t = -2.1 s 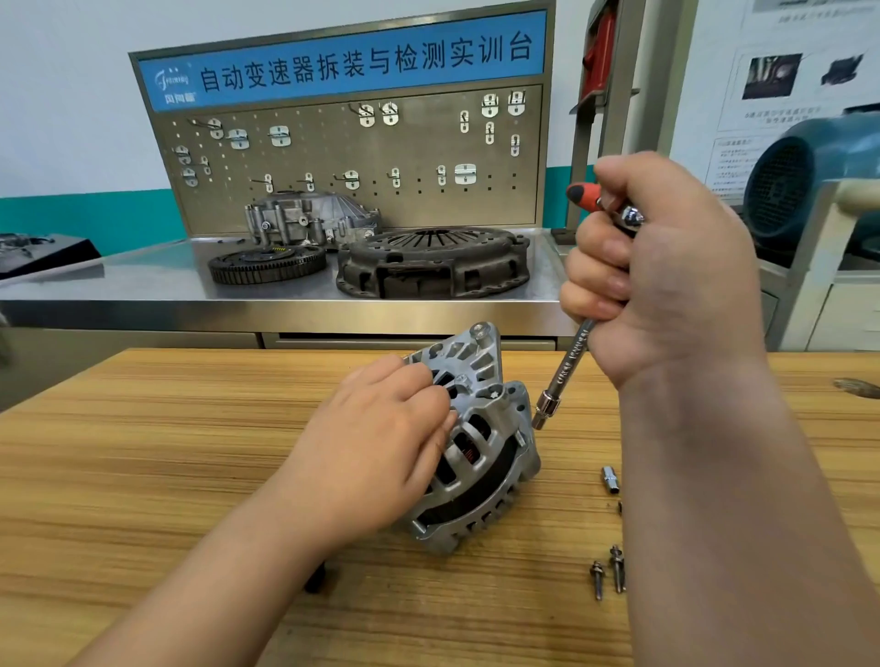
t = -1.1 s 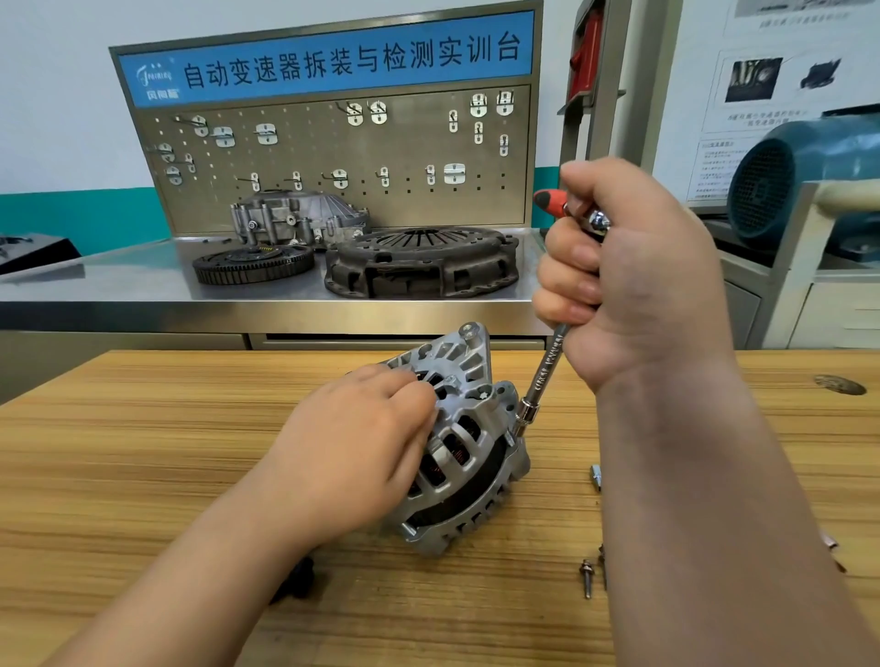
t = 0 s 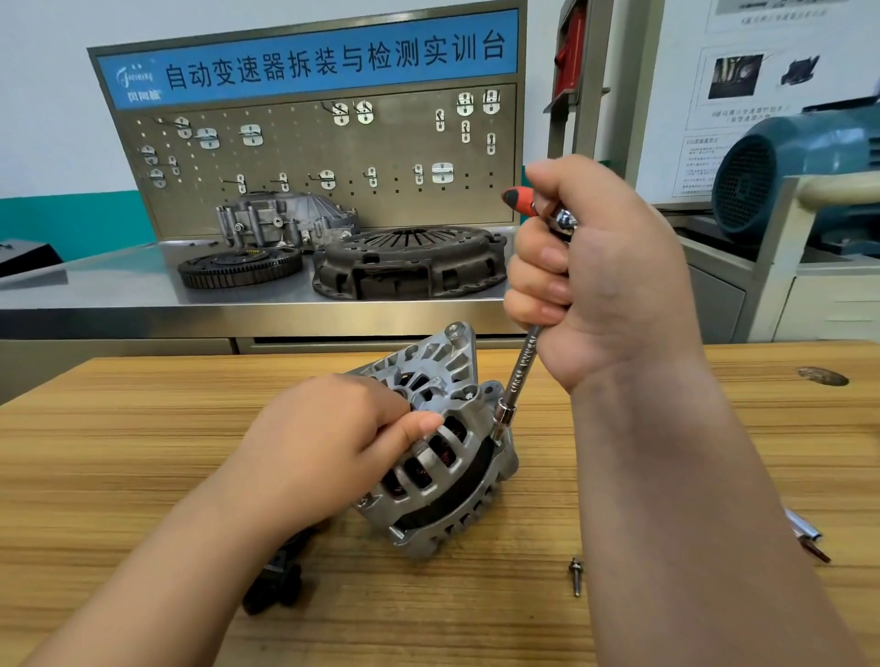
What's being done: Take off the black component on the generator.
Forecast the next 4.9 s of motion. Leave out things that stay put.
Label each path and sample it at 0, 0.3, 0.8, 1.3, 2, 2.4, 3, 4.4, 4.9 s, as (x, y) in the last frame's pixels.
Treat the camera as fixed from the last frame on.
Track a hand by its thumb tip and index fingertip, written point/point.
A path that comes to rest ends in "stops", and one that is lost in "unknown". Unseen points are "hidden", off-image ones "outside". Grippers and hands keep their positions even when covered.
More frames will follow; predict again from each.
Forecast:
red-handled ratchet with extension bar: (558, 220) (560, 222) (553, 224) (558, 222) (515, 245) (506, 248) (495, 252) (528, 244) (560, 275)
short chrome socket: (502, 419) (502, 420) (499, 423) (500, 420) (473, 437) (468, 444) (462, 448) (479, 440) (591, 515)
left hand: (431, 411)/(375, 444) (420, 429)/(395, 450) (419, 429)/(394, 449) (424, 422)/(396, 446) (411, 425)/(391, 441) (420, 418)/(379, 442) (420, 421)/(390, 447) (421, 421)/(406, 434) (496, 454)/(501, 493)
right hand: (524, 173)/(564, 209) (525, 173)/(565, 209) (515, 179)/(557, 214) (523, 176)/(562, 211) (480, 204)/(517, 232) (474, 208)/(506, 235) (459, 216)/(488, 234) (497, 199)/(532, 230) (532, 216)/(561, 260)

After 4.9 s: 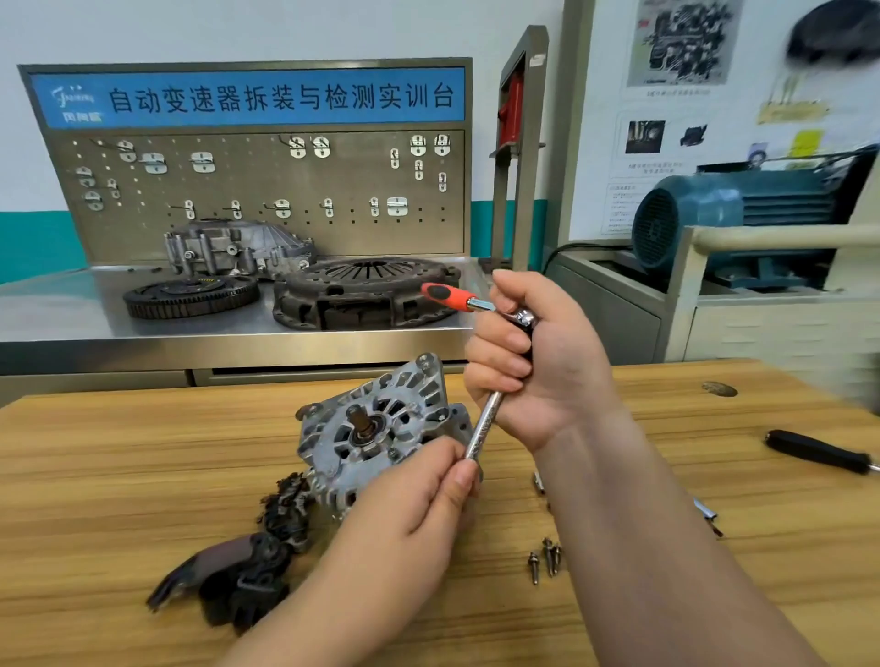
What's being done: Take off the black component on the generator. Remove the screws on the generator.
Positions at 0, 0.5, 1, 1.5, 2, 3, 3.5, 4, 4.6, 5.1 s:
red-handled ratchet with extension bar: (517, 320) (705, 398) (719, 472) (785, 453) (779, 468) (813, 469) (796, 474) (795, 482) (793, 489) (810, 491)
short chrome socket: (545, 504) (632, 557) (562, 536) (515, 522) (550, 521) (608, 519) stops
long chrome socket: hidden (582, 512) (582, 512) (582, 512) (590, 505) (602, 451) (598, 500) (600, 537) (620, 545) (617, 545)
left hand: (474, 461)/(479, 493) (542, 565)/(538, 572) (600, 607)/(559, 665) (541, 521)/(555, 498) (602, 505)/(591, 509) (600, 471)/(599, 456) (602, 523)/(632, 502) (607, 552)/(630, 546) (600, 552)/(632, 534) (603, 544)/(642, 544)
right hand: (494, 274)/(518, 310) (675, 350)/(695, 385) (721, 407)/(746, 462) (775, 399)/(797, 443) (761, 414)/(787, 457) (794, 412)/(815, 453) (781, 417)/(796, 458) (791, 432)/(792, 470) (795, 443)/(795, 477) (818, 442)/(813, 476)

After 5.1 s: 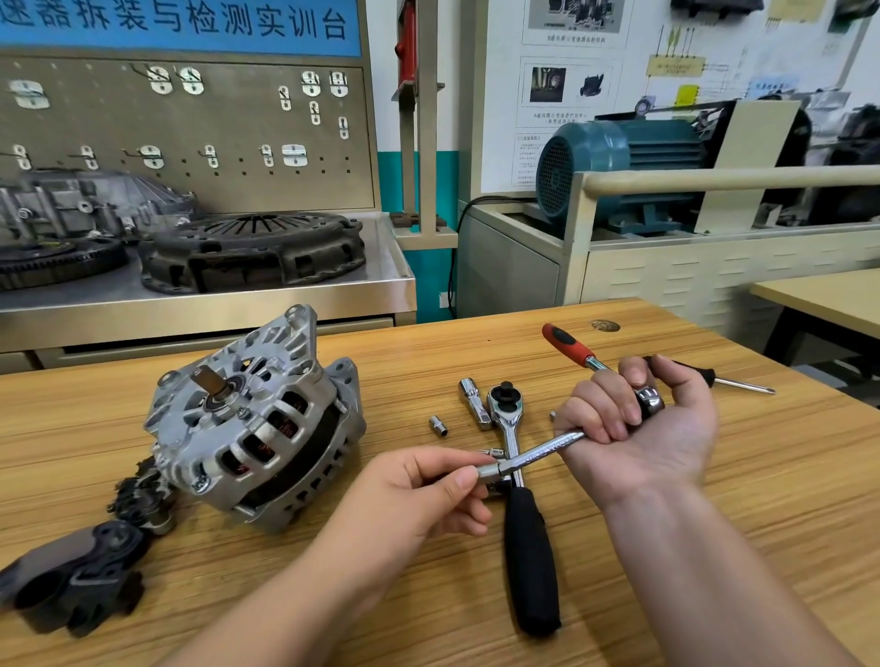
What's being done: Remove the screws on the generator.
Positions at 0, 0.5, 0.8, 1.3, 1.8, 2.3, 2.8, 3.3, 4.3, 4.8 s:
red-handled ratchet with extension bar: (642, 400) (614, 411) (615, 406) (462, 201) (292, 146) (244, 179) (169, 207) (246, 102) (578, 261) (651, 257)
long chrome socket: (478, 474) (472, 490) (462, 485) (300, 373) (221, 339) (188, 345) (151, 369) (154, 329) (461, 406) (483, 422)
left hand: (470, 476)/(502, 470) (437, 460)/(469, 473) (429, 471)/(469, 475) (298, 320)/(331, 323) (181, 320)/(202, 323) (261, 356)/(285, 331) (238, 381)/(295, 346) (240, 347)/(278, 328) (471, 424)/(477, 419) (447, 409)/(469, 389)
right hand: (650, 356)/(643, 386) (624, 369)/(614, 398) (615, 363)/(613, 393) (448, 157)/(462, 194) (279, 114)/(288, 136) (210, 147)/(220, 163) (126, 184)/(149, 208) (203, 50)/(229, 99) (572, 227)/(587, 252) (642, 222)/(663, 255)

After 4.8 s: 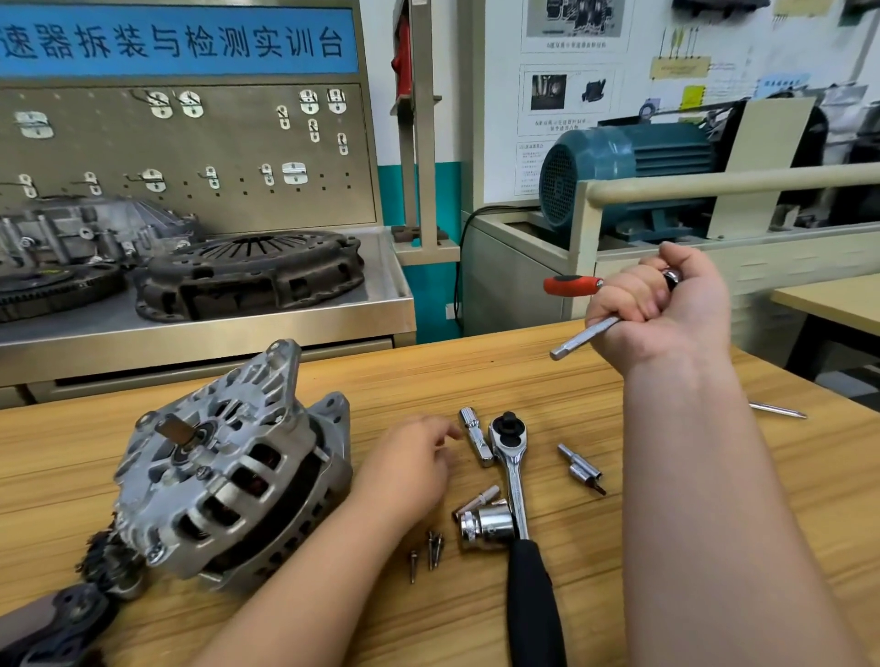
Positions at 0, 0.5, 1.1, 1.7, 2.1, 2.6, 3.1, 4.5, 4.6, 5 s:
red-handled ratchet with extension bar: (663, 281) (657, 280) (620, 288) (626, 287) (619, 289) (619, 289) (605, 288) (581, 292) (551, 295) (522, 319)
short chrome socket: hidden (438, 461) (478, 495) (477, 498) (477, 501) (477, 420) (490, 418) (477, 388) (485, 398) (455, 375)
left hand: (445, 445)/(468, 421) (444, 454)/(452, 447) (468, 455)/(485, 434) (482, 498)/(493, 483) (479, 499)/(482, 485) (473, 439)/(479, 427) (493, 443)/(489, 417) (482, 418)/(472, 401) (491, 416)/(484, 399) (469, 393)/(476, 382)
right hand: (651, 241)/(676, 280) (644, 245)/(668, 283) (608, 251)/(626, 281) (613, 253)/(631, 280) (605, 254)/(622, 281) (605, 254)/(621, 283) (591, 256)/(608, 283) (564, 260)/(581, 285) (530, 266)/(550, 290) (510, 287)/(525, 314)

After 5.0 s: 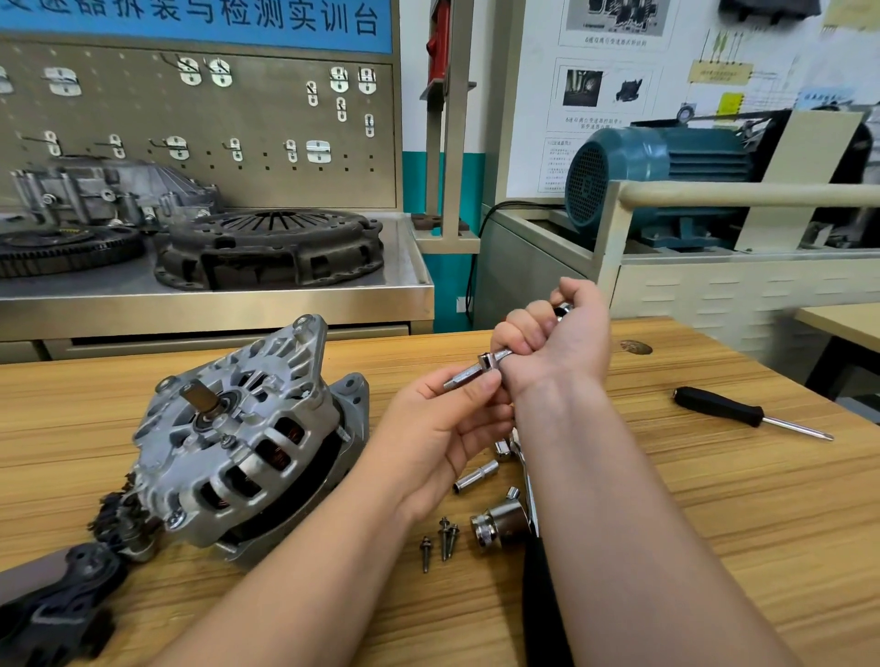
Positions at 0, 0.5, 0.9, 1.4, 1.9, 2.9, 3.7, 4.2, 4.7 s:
red-handled ratchet with extension bar: (558, 314) (624, 283) (621, 269) (606, 261) (474, 223) (212, 226) (160, 251) (173, 240) (200, 228)
short chrome socket: (490, 364) (494, 373) (489, 373) (472, 364) (336, 382) (261, 381) (219, 392) (229, 390) (241, 388)
left hand: (502, 384)/(508, 374) (506, 398)/(494, 369) (500, 391)/(497, 370) (478, 374)/(479, 365) (244, 330)/(259, 334) (239, 367)/(264, 352) (242, 378)/(268, 355) stops
right hand: (548, 279)/(563, 308) (616, 246)/(629, 277) (610, 233)/(627, 267) (599, 221)/(609, 256) (502, 155)/(462, 206) (211, 209)/(198, 216) (92, 222)/(147, 254) (107, 254)/(78, 284) (116, 188)/(167, 225)

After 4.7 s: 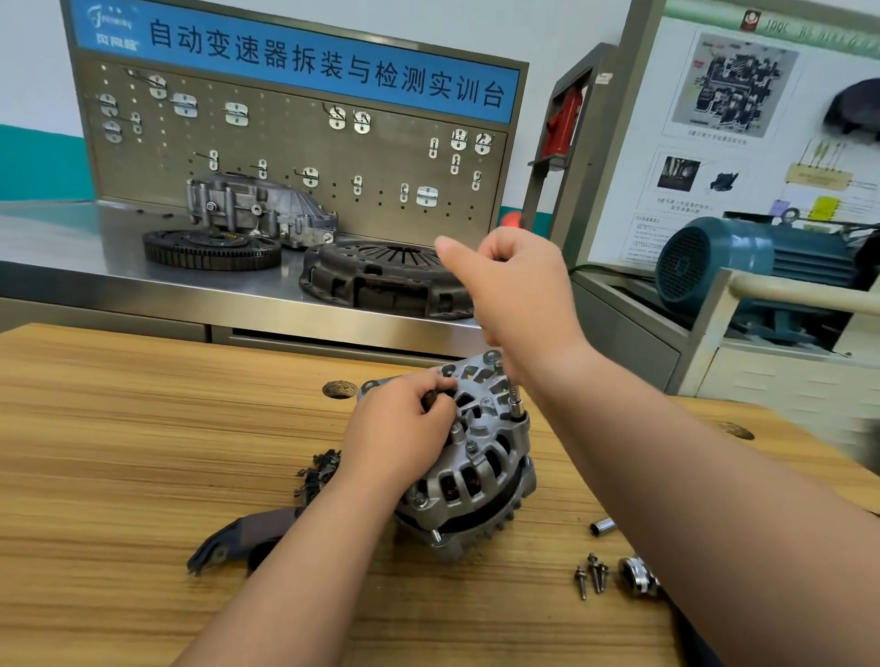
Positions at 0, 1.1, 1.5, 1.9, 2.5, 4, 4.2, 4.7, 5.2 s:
red-handled ratchet with extension bar: (502, 282) (478, 292) (480, 292) (476, 292) (480, 294) (480, 298) (471, 294) (488, 292) (503, 266)
left hand: (440, 393)/(460, 378) (443, 397)/(462, 380) (447, 394)/(471, 383) (519, 379)/(532, 377) (516, 368)/(517, 387) (529, 375)/(532, 395) (524, 378)/(528, 393) (528, 373)/(531, 397) (500, 386)/(492, 415)
right hand: (442, 243)/(489, 278) (429, 303)/(478, 289) (446, 272)/(456, 296) (425, 291)/(468, 291) (441, 280)/(465, 297) (438, 299)/(474, 289) (431, 303)/(442, 315) (437, 304)/(479, 284) (450, 286)/(471, 293)

